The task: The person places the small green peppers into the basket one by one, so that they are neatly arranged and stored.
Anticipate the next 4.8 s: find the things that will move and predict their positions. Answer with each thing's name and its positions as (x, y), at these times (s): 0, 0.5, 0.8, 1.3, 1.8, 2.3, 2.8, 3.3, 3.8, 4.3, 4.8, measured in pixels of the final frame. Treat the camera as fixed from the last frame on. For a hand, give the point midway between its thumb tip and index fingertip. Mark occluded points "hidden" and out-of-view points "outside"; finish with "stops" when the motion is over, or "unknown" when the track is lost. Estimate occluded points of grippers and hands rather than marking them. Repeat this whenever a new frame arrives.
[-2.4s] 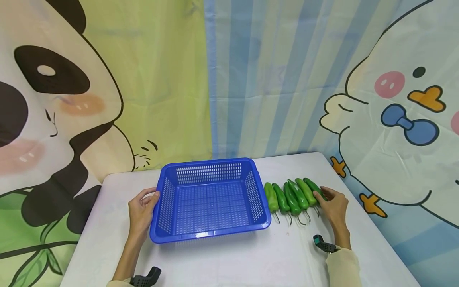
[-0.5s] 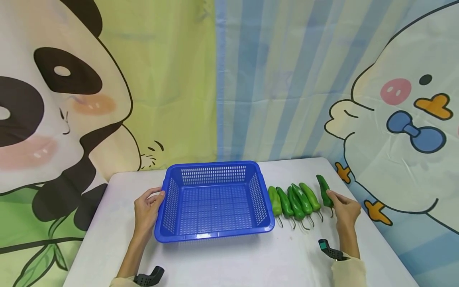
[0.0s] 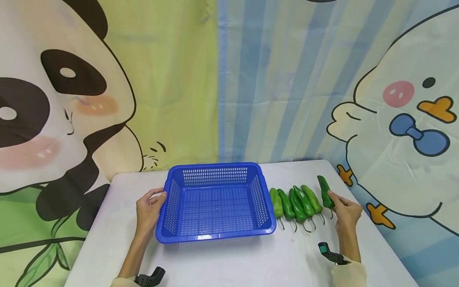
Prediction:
dark green pepper: (326, 191) (325, 192) (325, 192) (321, 191) (317, 188) (307, 186) (298, 186) (290, 184) (283, 183) (274, 182) (266, 183)
right hand: (331, 193) (331, 193) (330, 193) (327, 193) (323, 192) (314, 190) (304, 189) (297, 188) (289, 186) (279, 185) (271, 185)

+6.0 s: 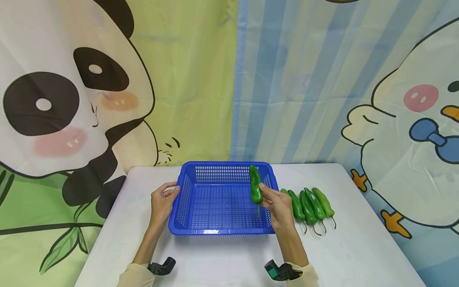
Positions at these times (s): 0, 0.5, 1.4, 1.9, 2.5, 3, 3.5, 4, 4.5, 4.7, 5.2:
dark green pepper: (255, 185) (243, 188) (228, 190) (220, 190) (212, 190) (204, 193) (200, 195) (193, 198) (192, 198) (190, 198) (188, 201)
right hand: (259, 187) (246, 189) (230, 192) (221, 192) (213, 192) (206, 194) (200, 196) (193, 198) (191, 198) (190, 198) (188, 201)

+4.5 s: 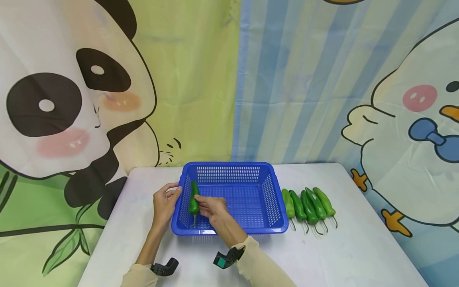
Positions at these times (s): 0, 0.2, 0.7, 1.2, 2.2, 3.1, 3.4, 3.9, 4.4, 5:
right hand: (193, 198) (192, 199) (190, 202) (193, 204) (197, 207) (200, 207) (205, 203) (212, 198) (216, 196) (220, 194)

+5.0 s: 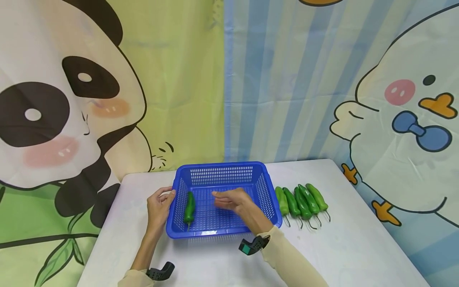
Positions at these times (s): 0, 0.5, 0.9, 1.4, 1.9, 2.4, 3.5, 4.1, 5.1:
right hand: (214, 195) (218, 192) (221, 189) (226, 186) (233, 183) (244, 179) (284, 171) (304, 176) (318, 185)

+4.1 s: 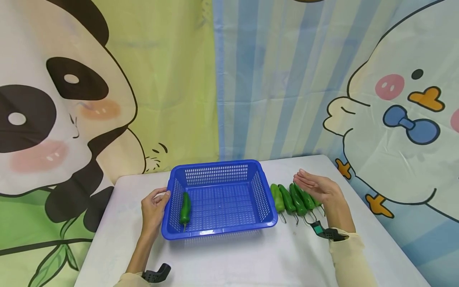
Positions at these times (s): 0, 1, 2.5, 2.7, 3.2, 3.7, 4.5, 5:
light green pepper: (316, 199) (316, 199) (311, 192) (311, 191) (311, 190) (312, 190) (315, 191) (318, 190)
right hand: (299, 172) (313, 181) (315, 193) (315, 193) (315, 194) (316, 193) (320, 194) (323, 193)

